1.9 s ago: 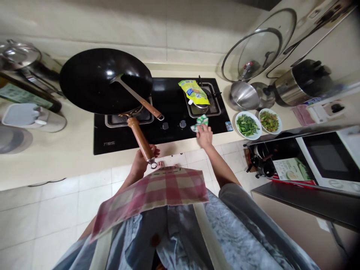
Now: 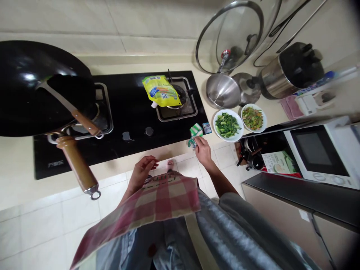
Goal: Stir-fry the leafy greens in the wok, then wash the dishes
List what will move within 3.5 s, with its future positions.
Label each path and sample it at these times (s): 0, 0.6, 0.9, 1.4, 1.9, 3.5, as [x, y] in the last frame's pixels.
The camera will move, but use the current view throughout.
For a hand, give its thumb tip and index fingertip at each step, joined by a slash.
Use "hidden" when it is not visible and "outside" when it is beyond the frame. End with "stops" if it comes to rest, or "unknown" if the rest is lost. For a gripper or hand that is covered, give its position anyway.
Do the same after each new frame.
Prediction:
green and white striped cloth: [195, 133] [172, 145] [124, 158] [20, 186] outside outside
left hand: [155, 161]/[155, 159] [150, 160]/[152, 157] [114, 177]/[115, 174] [9, 248]/[14, 242] outside unknown
right hand: [199, 144]/[195, 138] [173, 159]/[172, 152] [134, 170]/[130, 166] [46, 189]/[38, 186] outside [79, 231]/[90, 218]

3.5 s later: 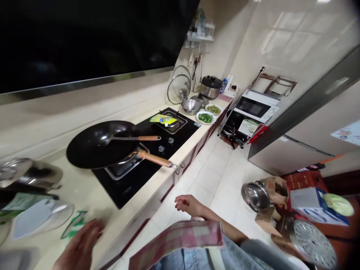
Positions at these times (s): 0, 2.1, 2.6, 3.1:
stainless steel mixing bowl: [191, 106] [194, 115] [196, 115] [197, 115]
white dish of leafy greens: [206, 118] [201, 115] [197, 111] [197, 111]
right hand: [176, 208]/[175, 204] [206, 117]/[206, 120] [217, 113]/[217, 116] [217, 113]/[217, 114]

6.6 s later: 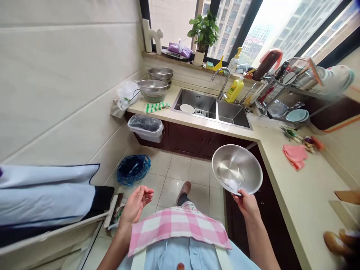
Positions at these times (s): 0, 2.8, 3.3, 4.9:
stainless steel mixing bowl: [237, 170] [279, 131] stops
right hand: [236, 189]/[238, 190] [241, 168]/[240, 171] outside unknown

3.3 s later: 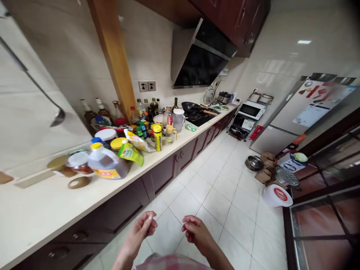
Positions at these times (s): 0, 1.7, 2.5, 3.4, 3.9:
black wok with wooden handle: [191, 106] [198, 103] [194, 133] hidden hidden
left hand: [155, 215]/[157, 217] [216, 109]/[215, 112] [236, 120]/[232, 125] outside unknown
right hand: [185, 225]/[185, 222] [215, 114]/[213, 114] [240, 131]/[232, 133] outside unknown

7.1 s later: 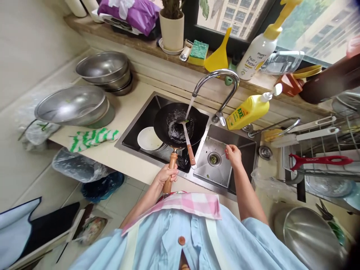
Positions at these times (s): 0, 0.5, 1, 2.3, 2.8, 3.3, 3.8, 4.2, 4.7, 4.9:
black wok with wooden handle: [179, 125] [178, 124] [178, 123] [182, 125] [180, 126] [179, 130] [195, 146] [221, 165] [231, 167] [231, 164]
metal spatula with wooden handle: [188, 143] [188, 143] [188, 143] [188, 143] [188, 143] [188, 143] [188, 143] [188, 143] [188, 143] [223, 182]
left hand: [180, 172]/[175, 170] [179, 171]/[173, 170] [179, 170]/[173, 168] [176, 173]/[170, 171] [174, 175]/[168, 172] [168, 182]/[163, 178] [165, 204]/[161, 196] [182, 210]/[178, 202] [200, 209]/[197, 201] [203, 209]/[200, 201]
right hand: [226, 144]/[226, 146] [227, 135]/[225, 140] [221, 118]/[219, 124] unknown

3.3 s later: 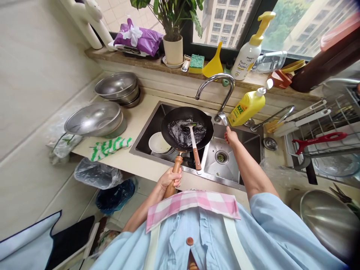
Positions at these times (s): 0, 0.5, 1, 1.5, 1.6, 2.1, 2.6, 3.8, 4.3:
black wok with wooden handle: [187, 129] [203, 141] [229, 155] [239, 158] [239, 155] [235, 151] [234, 150] [231, 153] hidden
metal spatula with wooden handle: [194, 146] [194, 146] [194, 146] [194, 146] [233, 175] [226, 165] hidden [235, 162] [240, 160]
left hand: [183, 176]/[178, 174] [184, 195]/[179, 190] [200, 201]/[195, 194] [216, 200]/[212, 194] [219, 200]/[214, 194] [221, 195]/[219, 190] [223, 192]/[219, 188] [227, 177]/[226, 184] unknown

